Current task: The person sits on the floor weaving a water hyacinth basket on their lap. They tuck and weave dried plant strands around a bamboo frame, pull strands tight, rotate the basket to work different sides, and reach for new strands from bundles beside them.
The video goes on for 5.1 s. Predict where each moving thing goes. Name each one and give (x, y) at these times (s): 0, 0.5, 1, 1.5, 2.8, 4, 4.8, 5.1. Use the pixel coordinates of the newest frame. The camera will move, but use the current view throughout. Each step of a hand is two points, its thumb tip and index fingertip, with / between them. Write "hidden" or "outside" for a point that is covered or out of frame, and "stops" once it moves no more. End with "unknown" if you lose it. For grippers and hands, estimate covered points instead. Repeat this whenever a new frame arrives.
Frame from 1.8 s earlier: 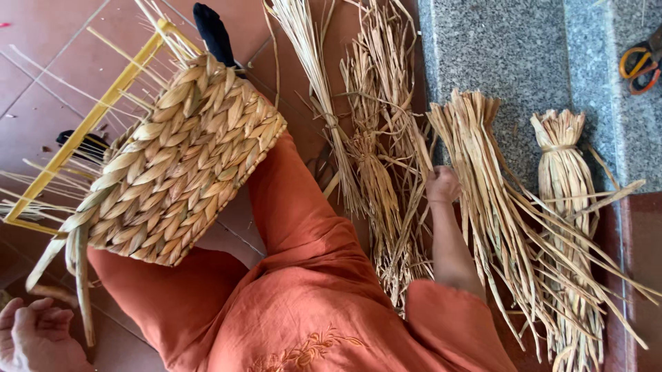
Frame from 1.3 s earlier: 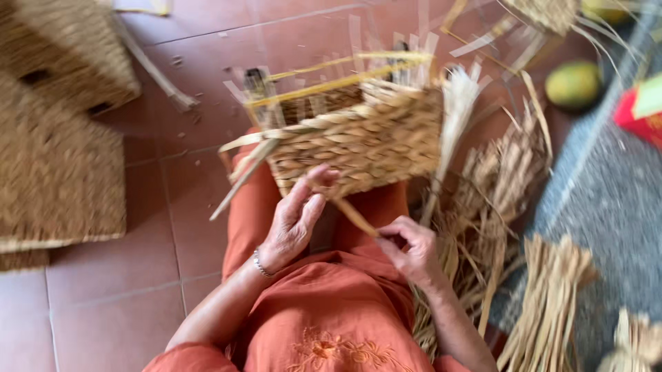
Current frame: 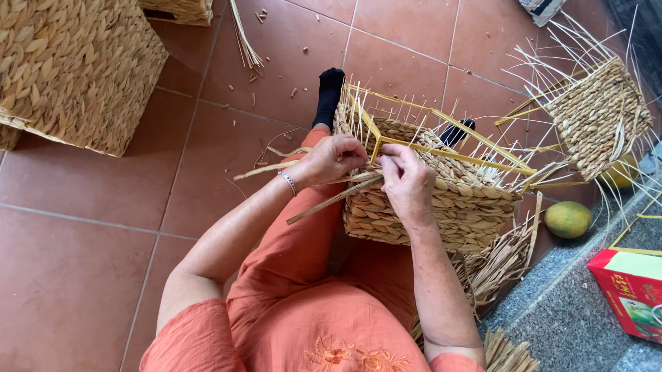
partly woven basket with yellow frame: (429, 186) (431, 184) (430, 182) (434, 148) (323, 167) (316, 166) stops
dried water hyacinth strand: (331, 200) (320, 150) (285, 144) (323, 104) hidden hidden hidden hidden
left hand: (363, 163)/(363, 159) (353, 196)/(340, 185) (348, 149)/(352, 135) (262, 165)/(264, 159) (350, 202)/(353, 197) (379, 187)/(385, 165) (371, 209)/(375, 194) (358, 171)/(372, 167)
right hand: (383, 156)/(385, 147) (376, 165)/(379, 154) (365, 158)/(370, 151) (419, 108)/(424, 98) (417, 186)/(421, 178) (410, 184)/(410, 177) (410, 175)/(406, 170) (406, 190)/(406, 174)

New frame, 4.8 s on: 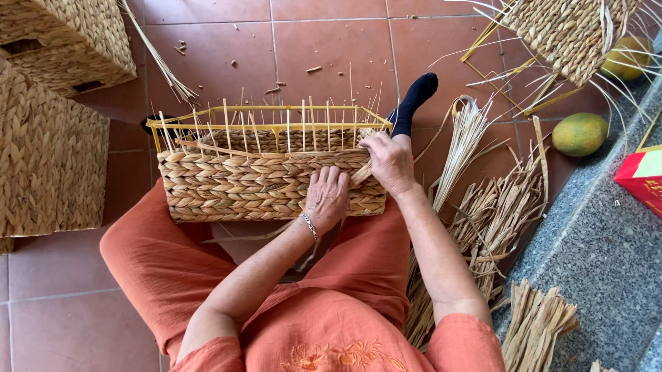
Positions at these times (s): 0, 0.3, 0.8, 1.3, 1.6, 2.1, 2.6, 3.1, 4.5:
left hand: (347, 192)/(344, 176) (315, 159)/(327, 150) (344, 157)/(350, 143) (352, 166)/(354, 166) (314, 163)/(329, 139) (304, 167)/(300, 166) (315, 180)/(320, 170) (331, 184)/(343, 171) (265, 182)/(255, 181)
right hand: (370, 144)/(362, 140) (369, 161)/(363, 145) (371, 151)/(367, 143) (364, 149)/(362, 141) (360, 155)/(358, 149) (360, 142)/(365, 141) (357, 150)/(352, 144) (355, 151)/(356, 144) (365, 178)/(369, 167)

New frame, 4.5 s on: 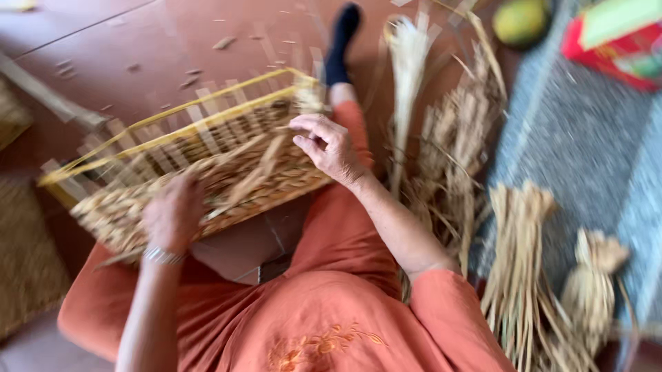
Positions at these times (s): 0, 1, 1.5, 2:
dried water hyacinth strand: hidden (433, 239) (296, 207) (94, 254)
left hand: (203, 184)/(193, 186) (205, 211)/(203, 202) (219, 173)/(242, 163) unknown
right hand: (301, 139)/(300, 126) (427, 206)/(435, 198) (323, 193)/(316, 184) (279, 111)/(272, 94)

